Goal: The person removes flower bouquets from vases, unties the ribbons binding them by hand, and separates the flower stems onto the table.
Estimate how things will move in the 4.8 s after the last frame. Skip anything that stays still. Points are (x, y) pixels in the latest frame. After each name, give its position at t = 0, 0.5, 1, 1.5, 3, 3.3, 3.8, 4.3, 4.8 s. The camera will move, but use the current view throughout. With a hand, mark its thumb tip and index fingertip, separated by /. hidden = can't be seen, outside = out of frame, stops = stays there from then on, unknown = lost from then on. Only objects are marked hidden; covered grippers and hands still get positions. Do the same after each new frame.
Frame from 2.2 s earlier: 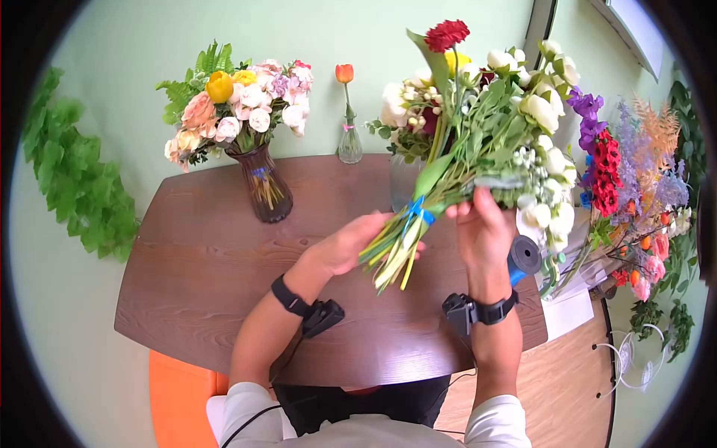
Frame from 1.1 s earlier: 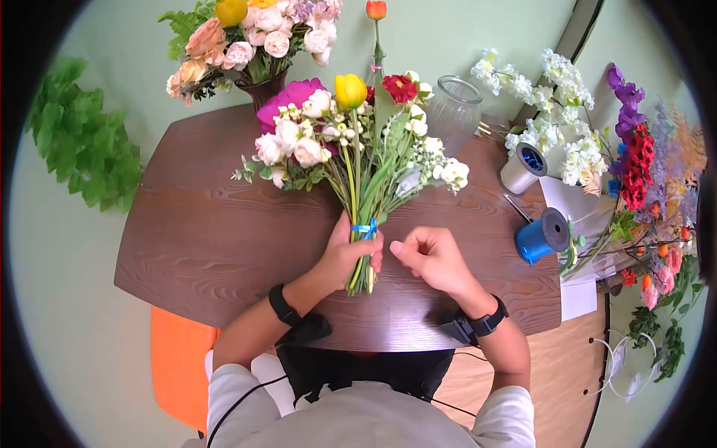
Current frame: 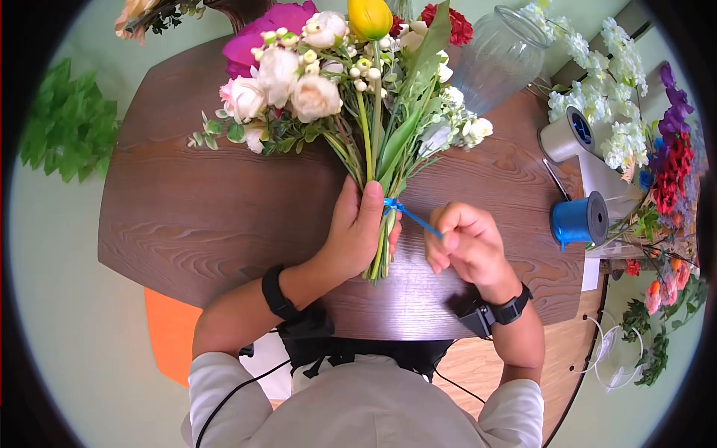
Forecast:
white bouquet with magenta flower and yellow tulip: (358, 106) (360, 108) (370, 108) (369, 107) (364, 111) (368, 110) (370, 113) (369, 110) (370, 129)
blue ribbon piece: (401, 208) (411, 209) (404, 216) (383, 213) (507, 214) (608, 199) (596, 171) (533, 206) (533, 206)
left hand: (372, 179)/(388, 188) (363, 180)/(389, 191) (386, 196)/(391, 181) (399, 239)/(394, 181) (400, 233)/(385, 171) (401, 233)/(387, 175) (399, 233)/(388, 176) (402, 224)/(386, 173) (366, 196)/(363, 176)
right hand: (442, 236)/(442, 238) (469, 177)/(468, 181) (408, 220)/(410, 214) (455, 205)/(452, 206) (659, 233)/(660, 226) (689, 243)/(690, 235) (664, 149)/(663, 148) (426, 208)/(426, 217) (415, 204)/(410, 181)

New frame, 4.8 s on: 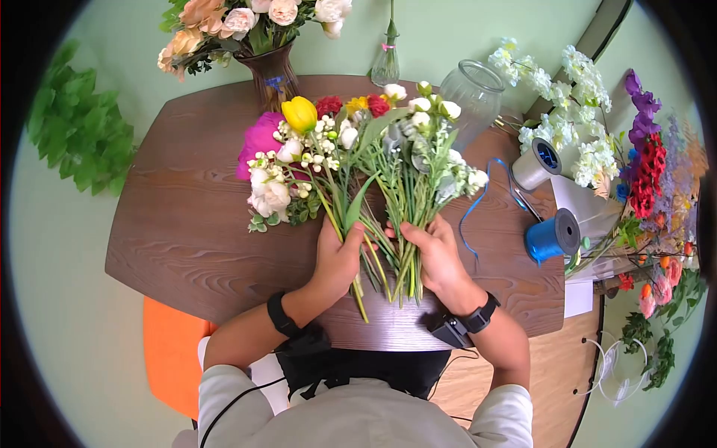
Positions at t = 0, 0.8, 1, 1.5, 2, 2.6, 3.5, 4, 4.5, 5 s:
white bouquet with magenta flower and yellow tulip: (364, 170) (363, 171) (371, 169) (355, 173) (358, 171) (358, 172) (360, 179) (362, 179) (345, 182) (148, 214)
left hand: (361, 223)/(358, 208) (346, 219)/(365, 220) (316, 218)/(327, 207) (362, 227)/(360, 214) (373, 231)/(366, 212) (360, 224)/(359, 203) (367, 226)/(373, 214) (392, 269)/(396, 226) (369, 275)/(376, 244) (183, 303)/(189, 282)
right hand: (400, 228)/(396, 211) (378, 244)/(388, 212) (391, 248)/(404, 217) (389, 249)/(394, 211) (378, 262)/(377, 224) (402, 243)/(402, 214) (394, 233)/(393, 211) (390, 234)/(382, 213) (377, 258)/(377, 252) (370, 273)/(365, 260)

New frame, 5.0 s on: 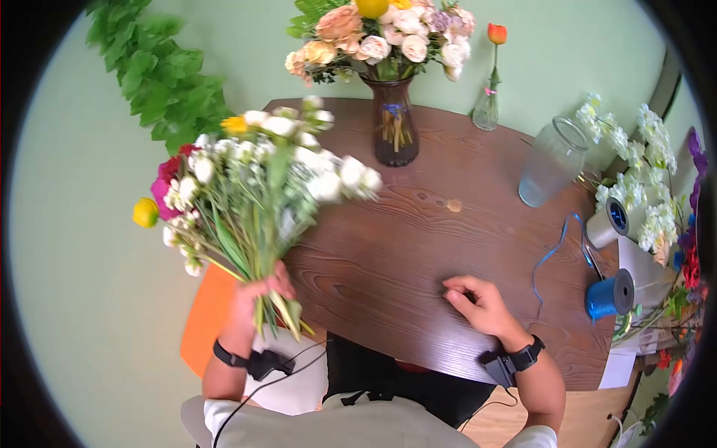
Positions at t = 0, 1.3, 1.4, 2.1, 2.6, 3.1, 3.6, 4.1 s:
white bouquet with magenta flower and yellow tulip: (252, 196) (281, 158) (280, 158) (287, 160) (288, 160) (288, 162) (288, 162) (289, 156)
small white flower sprig: hidden hidden hidden hidden (210, 180) (210, 189) (188, 133) hidden
left hand: (273, 281)/(281, 265) (229, 179)/(212, 167) (238, 184)/(225, 174) (259, 206)/(258, 196) (232, 184)/(225, 184) (203, 219)/(201, 222) (202, 183)/(197, 181) (270, 192)/(257, 187)

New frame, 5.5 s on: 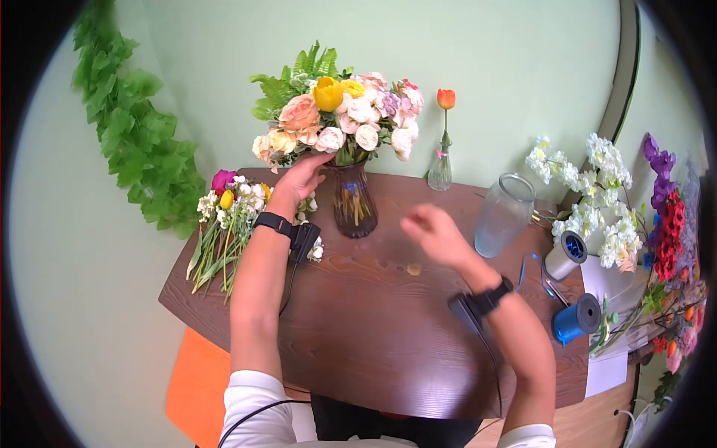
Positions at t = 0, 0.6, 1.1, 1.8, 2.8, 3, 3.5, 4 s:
peach and pink rose bouquet: (341, 123) (327, 57) (427, 200) (430, 276) (422, 275) stops
blue ribbon piece: (352, 187) (335, 126) (421, 300) (427, 333) stops
left hand: (331, 150)/(333, 148) (319, 85)/(320, 73) (424, 325)/(432, 223) (435, 354)/(440, 305) (424, 348)/(431, 297) (424, 350)/(432, 299) (423, 352)/(433, 300) (422, 345)/(433, 303)
right hand: (405, 222)/(408, 218) (349, 82)/(345, 74) (473, 235)/(465, 234) (460, 295)/(460, 287) (437, 345)/(439, 340) (433, 350)/(439, 343) (434, 347)/(439, 347) (463, 328)/(463, 329)

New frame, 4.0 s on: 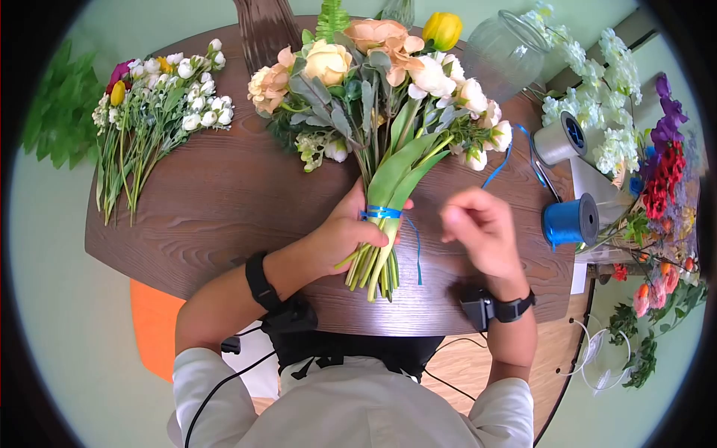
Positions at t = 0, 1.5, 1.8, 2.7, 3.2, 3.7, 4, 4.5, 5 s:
peach and pink rose bouquet: (379, 123) (379, 126) (380, 127) (381, 121) (381, 128) (380, 129) (390, 133) (409, 112) (159, 26)
blue ribbon piece: (388, 215) (412, 228) (391, 236) (568, 162) (527, 182) stops
left hand: (384, 242)/(395, 173) (399, 247)/(394, 169) (398, 251)/(398, 171) (393, 245)/(391, 168) (396, 233)/(399, 175) (386, 207)/(402, 187) (396, 225)/(386, 169) (374, 213)/(377, 176) (150, 201)/(144, 157)
right hand: (450, 219)/(449, 220) (483, 196)/(476, 188) (402, 231)/(404, 223) (652, 202)/(653, 200) (548, 181)/(558, 171) (393, 215)/(393, 191) (410, 225)/(417, 190) (424, 231)/(447, 188) (176, 216)/(194, 117)

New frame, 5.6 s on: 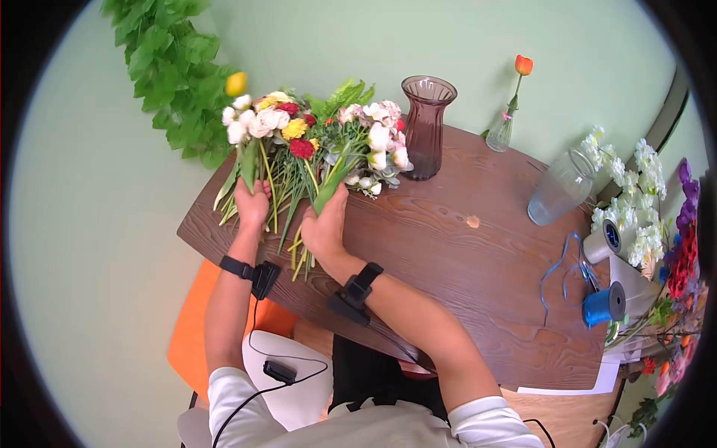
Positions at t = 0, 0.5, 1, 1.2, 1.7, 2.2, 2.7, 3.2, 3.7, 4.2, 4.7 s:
peach and pink rose bouquet: (314, 151) (330, 171) (339, 182) (342, 186) stops
left hand: (260, 181)/(260, 175) (265, 184)/(243, 168) (289, 199)/(276, 201) (239, 219)/(226, 212) (235, 210)/(230, 208) (275, 213)/(271, 186) (264, 167)/(257, 154) (266, 169)/(262, 146) (244, 207)/(239, 197) (247, 198)/(245, 201) (280, 168)/(282, 171)
right hand: (313, 209)/(337, 178) (325, 222)/(353, 212) (345, 228)/(365, 220) (352, 234)/(370, 224) (353, 241)/(364, 233) (341, 246)/(351, 233) stops

